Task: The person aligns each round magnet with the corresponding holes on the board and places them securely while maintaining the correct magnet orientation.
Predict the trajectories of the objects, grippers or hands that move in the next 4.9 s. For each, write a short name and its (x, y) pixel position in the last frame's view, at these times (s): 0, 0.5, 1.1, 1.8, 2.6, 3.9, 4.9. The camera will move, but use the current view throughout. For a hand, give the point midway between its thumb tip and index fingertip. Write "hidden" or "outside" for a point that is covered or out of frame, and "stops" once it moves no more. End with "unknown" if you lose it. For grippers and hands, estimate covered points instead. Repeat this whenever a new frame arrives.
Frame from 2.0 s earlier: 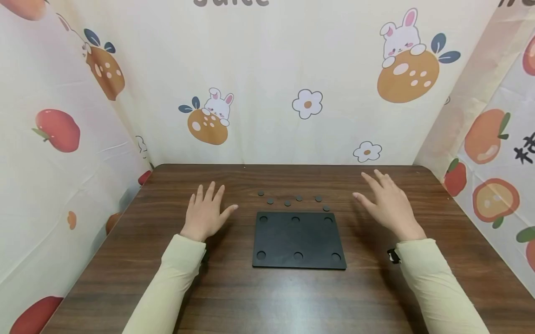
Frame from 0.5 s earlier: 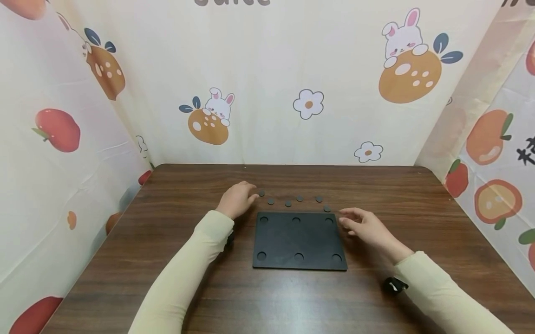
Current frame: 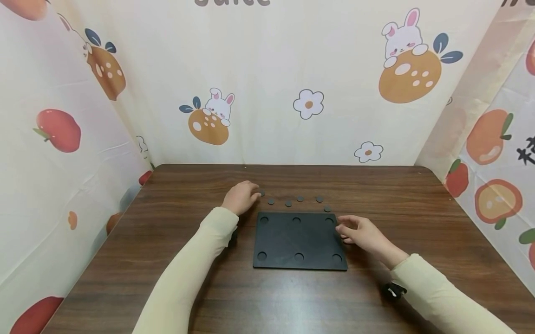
small round dark magnet: (262, 194) (262, 194) (263, 193) (262, 195) hidden (259, 204) (263, 214)
left hand: (260, 192) (263, 192) (264, 195) (262, 195) (261, 199) (259, 203) (263, 215)

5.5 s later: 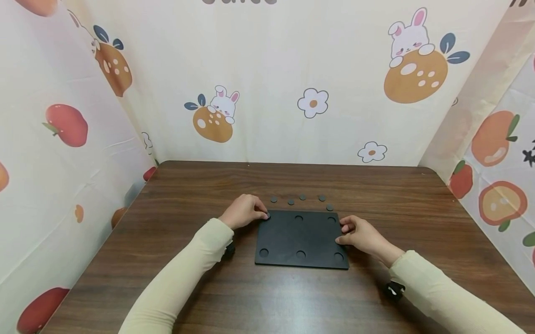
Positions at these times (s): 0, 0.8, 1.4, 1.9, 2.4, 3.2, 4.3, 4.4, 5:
left hand: (268, 218) (268, 219) (268, 219) (268, 219) (268, 219) (274, 204) stops

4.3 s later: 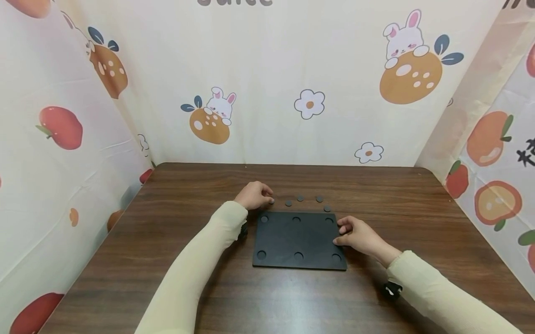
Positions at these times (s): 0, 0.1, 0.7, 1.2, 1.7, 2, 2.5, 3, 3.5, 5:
small round dark magnet: (272, 200) (272, 200) (271, 202) (271, 203) (271, 204) (271, 206) (268, 209) (266, 212) (268, 219) (263, 237)
left hand: (274, 199) (274, 199) (272, 202) (272, 203) (272, 205) (271, 207) (270, 210) (267, 214) (268, 221) (263, 241)

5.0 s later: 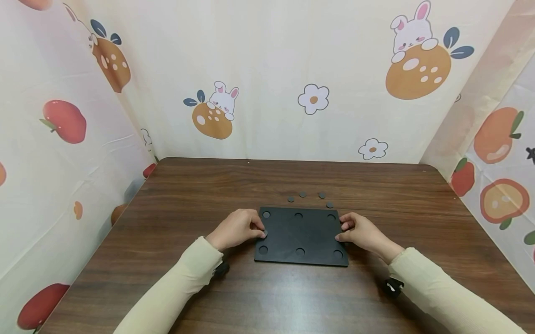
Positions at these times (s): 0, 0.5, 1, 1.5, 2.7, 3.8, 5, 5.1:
small round dark magnet: (265, 233) (264, 243) (264, 249) stops
left hand: (265, 237) (263, 246) (264, 253) (264, 255) (264, 254) (273, 240) (291, 199) (292, 198)

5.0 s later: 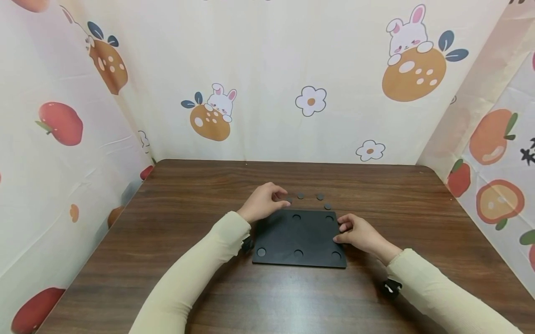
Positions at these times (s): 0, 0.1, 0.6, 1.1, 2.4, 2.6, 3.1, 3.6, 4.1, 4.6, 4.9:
small round dark magnet: (289, 201) (289, 201) (289, 201) (289, 201) (288, 203) (288, 203) (289, 202) (292, 205) (295, 208) (297, 215) (298, 218)
left hand: (289, 201) (290, 199) (293, 192) (293, 196) (292, 203) (291, 203) (291, 204) (293, 208) (296, 212) (299, 216) (300, 219)

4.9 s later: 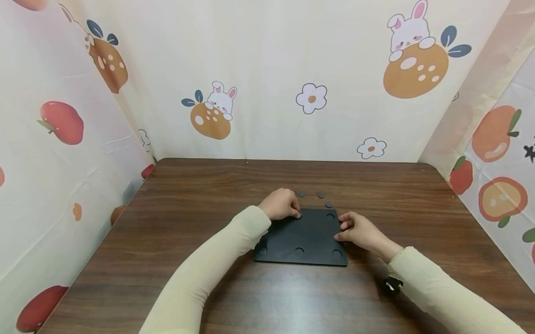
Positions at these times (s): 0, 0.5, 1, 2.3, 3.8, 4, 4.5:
left hand: (301, 217) (301, 218) (300, 218) (284, 205) (261, 226) stops

